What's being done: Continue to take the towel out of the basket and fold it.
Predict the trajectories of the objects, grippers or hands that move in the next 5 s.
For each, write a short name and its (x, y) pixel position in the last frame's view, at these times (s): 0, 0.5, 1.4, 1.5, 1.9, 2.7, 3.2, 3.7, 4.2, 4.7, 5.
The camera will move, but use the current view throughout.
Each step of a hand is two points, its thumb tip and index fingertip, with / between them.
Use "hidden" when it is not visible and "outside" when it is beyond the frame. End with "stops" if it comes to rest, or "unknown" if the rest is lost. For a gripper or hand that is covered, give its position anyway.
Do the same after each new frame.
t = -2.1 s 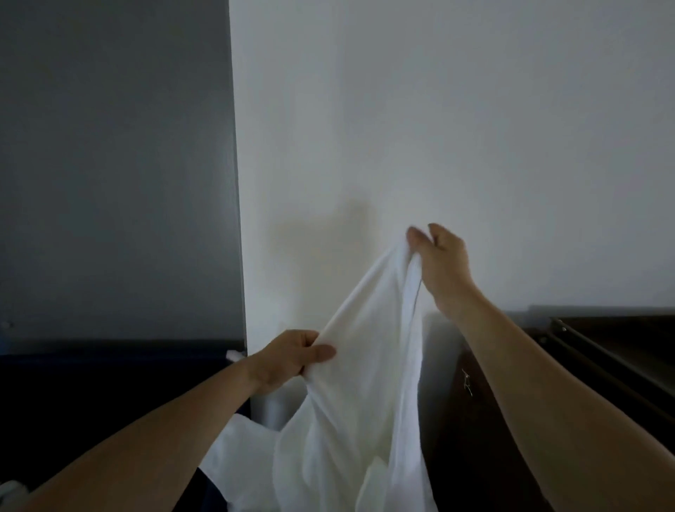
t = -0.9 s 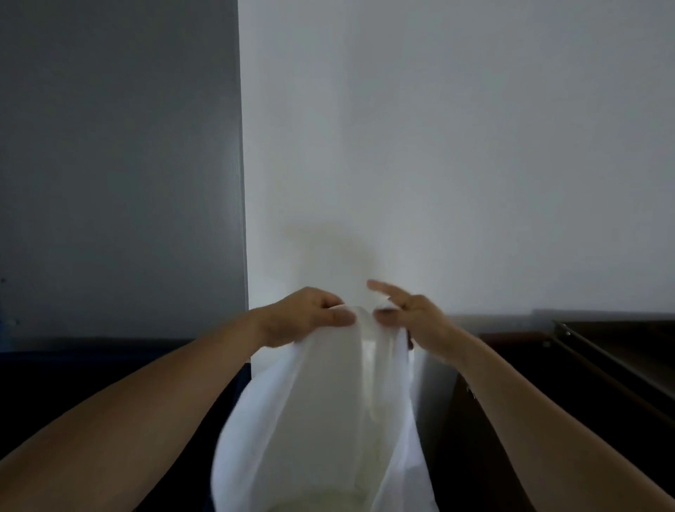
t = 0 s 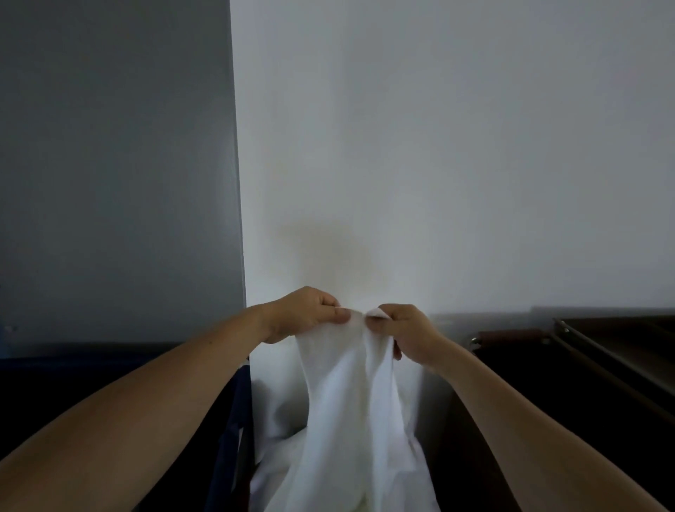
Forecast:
white towel: (346, 417) (357, 410) (366, 424) (365, 422) (346, 369) (382, 293) (400, 312) (364, 365) (346, 369) stops
left hand: (352, 313)/(342, 326) (345, 299)/(339, 319) (367, 309)/(364, 332) (358, 301)/(359, 321) (347, 219)/(338, 241) (403, 77)/(407, 99) (379, 113)/(379, 139) (362, 201)/(352, 222) (357, 206)/(352, 225) (352, 196)/(343, 217) (334, 188)/(323, 210)
right hand: (365, 323)/(375, 336) (399, 295)/(418, 321) (365, 317)/(369, 313) (372, 317)/(372, 301) (377, 275)/(388, 261) (428, 168)/(442, 167) (418, 190)/(444, 189) (407, 274)/(413, 257) (368, 310)/(377, 317) (385, 335)/(399, 352) (412, 342)/(430, 359)

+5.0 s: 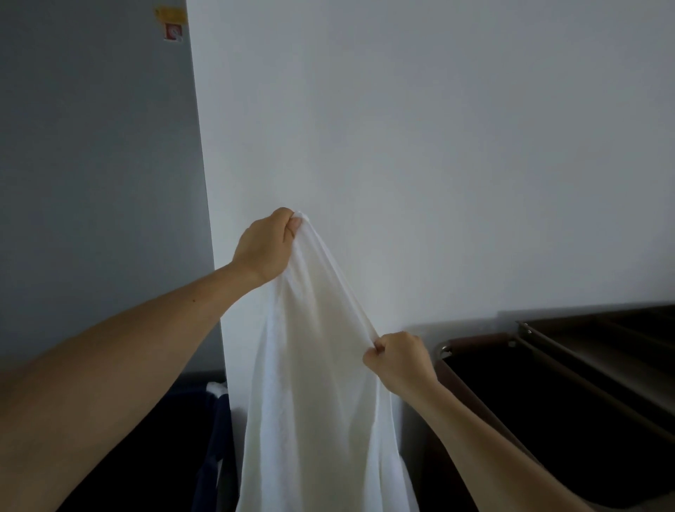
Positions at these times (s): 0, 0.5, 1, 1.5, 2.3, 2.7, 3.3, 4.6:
white towel: (314, 380) (314, 391) (320, 404) (327, 430) (309, 381) (313, 388) (302, 394) (322, 421)
left hand: (291, 214)/(283, 235) (248, 219)/(247, 237) (241, 276)/(239, 290) (337, 316)/(321, 323) (283, 248)/(274, 254) (270, 246)/(263, 250) (251, 261)/(247, 265) (337, 309)/(327, 327)
right hand: (376, 354)/(392, 369) (386, 376)/(386, 370) (387, 315)/(385, 312) (339, 315)/(339, 310) (387, 357)/(384, 356) (411, 372)/(416, 379) (412, 376)/(413, 369) (364, 321)/(366, 323)

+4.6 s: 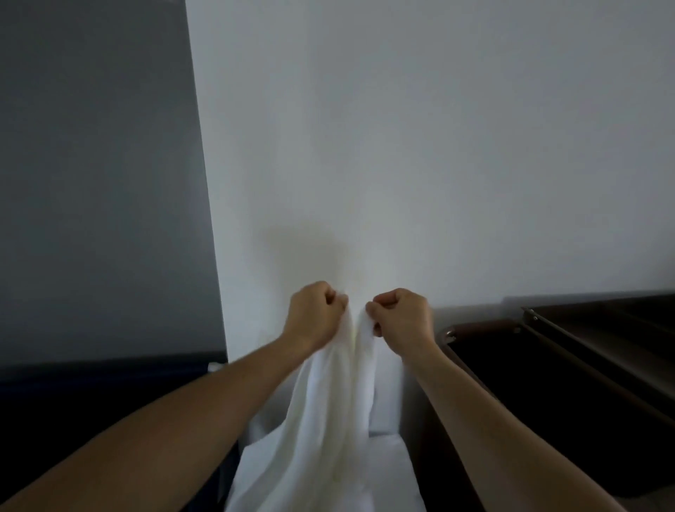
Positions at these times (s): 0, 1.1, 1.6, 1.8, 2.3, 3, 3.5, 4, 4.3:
white towel: (327, 406) (317, 417) (299, 369) (290, 361) (309, 281) (339, 291) (324, 311) (322, 306) (334, 310)
left hand: (343, 293)/(332, 311) (327, 300)/(321, 307) (297, 225)/(291, 233) (286, 216)/(283, 223) (194, 129)/(194, 128) (205, 147)/(203, 148) (206, 171)/(210, 175) (198, 133)/(200, 139) (196, 133)/(200, 143)
right hand: (370, 305)/(373, 307) (352, 341)/(352, 316) (355, 395)/(356, 368) (358, 382)/(358, 369) (418, 160)/(427, 165) (441, 120)/(461, 94) (430, 174)/(431, 181) (444, 129)/(458, 136) (454, 113)/(465, 123)

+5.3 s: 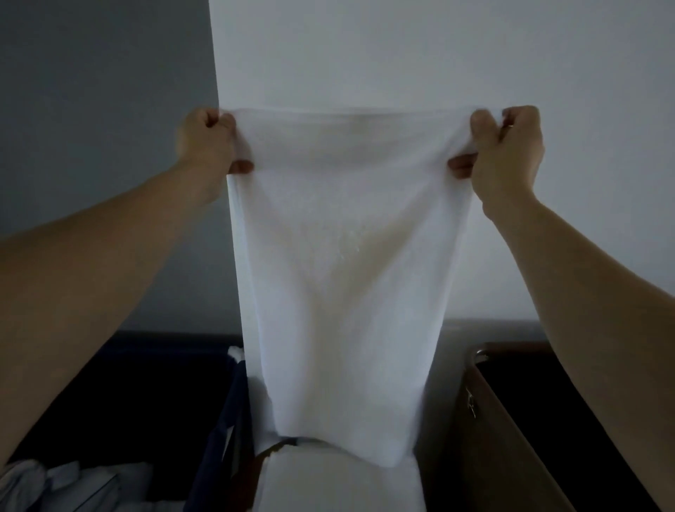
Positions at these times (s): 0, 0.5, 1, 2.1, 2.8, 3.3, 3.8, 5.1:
white towel: (348, 280) (348, 359) outside outside outside outside outside (345, 419)
left hand: (227, 116)/(230, 122) (178, 188)/(178, 201) outside (268, 459)/(264, 472) (277, 451)/(273, 456) outside/(303, 494) outside (264, 400)/(274, 391)
right hand: (485, 111)/(495, 122) (550, 185)/(568, 200) outside (415, 465)/(428, 475) (414, 464)/(424, 469) outside outside (427, 405)/(435, 399)

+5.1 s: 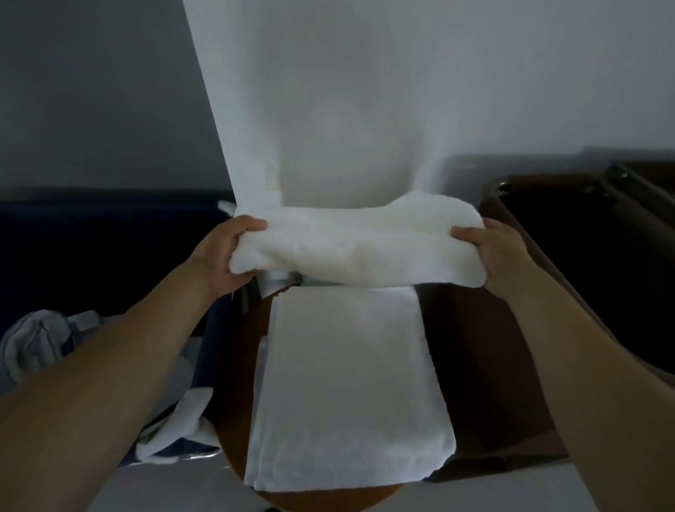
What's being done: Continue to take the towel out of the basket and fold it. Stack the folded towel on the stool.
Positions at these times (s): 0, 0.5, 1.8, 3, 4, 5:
white towel: (359, 245) (355, 365) (347, 389) hidden (298, 445) (298, 445)
white towel: (177, 375) (177, 375) (177, 375) (172, 390) (147, 358) (320, 208)
left hand: (267, 226)/(277, 218) (278, 394)/(264, 400) (319, 435)/(300, 390) (129, 356)/(125, 345) (126, 335)/(127, 298) (297, 193)/(276, 106)
right hand: (448, 230)/(455, 224) (425, 387)/(433, 390) (393, 422)/(403, 385) (161, 369)/(183, 339) (127, 320)/(132, 312) (336, 137)/(332, 124)

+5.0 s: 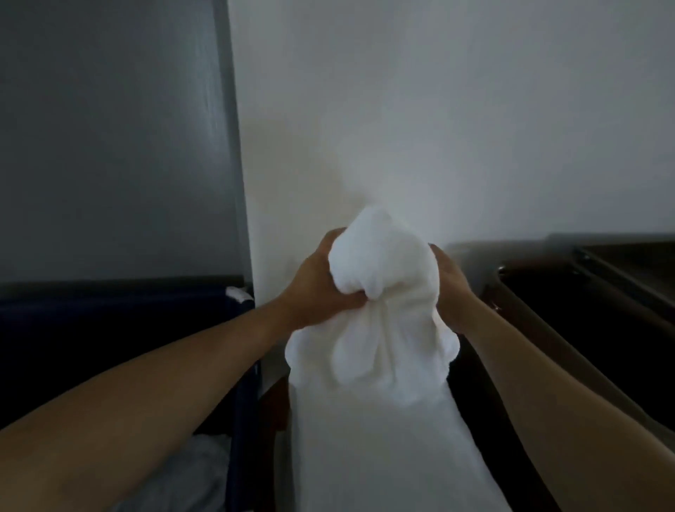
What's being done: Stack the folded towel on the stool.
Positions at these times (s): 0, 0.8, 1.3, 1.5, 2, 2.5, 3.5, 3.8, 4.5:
white towel: (378, 311) (408, 463) (458, 462) (433, 464) (468, 461) (480, 423) (455, 433) (445, 431) (456, 425)
left hand: (373, 306)/(352, 234) (396, 457)/(375, 422) (420, 417)/(417, 386) (403, 470)/(403, 425) (419, 380)/(406, 312) (415, 325)/(400, 320) (393, 291)/(397, 304) (400, 292)/(405, 303) (412, 285)/(403, 303)
right hand: (405, 259)/(398, 247) (419, 429)/(421, 401) (478, 402)/(473, 387) (431, 412)/(436, 418) (448, 367)/(441, 369) (470, 329)/(471, 321) (408, 288)/(411, 285) (405, 295)/(409, 300) (414, 286)/(422, 302)

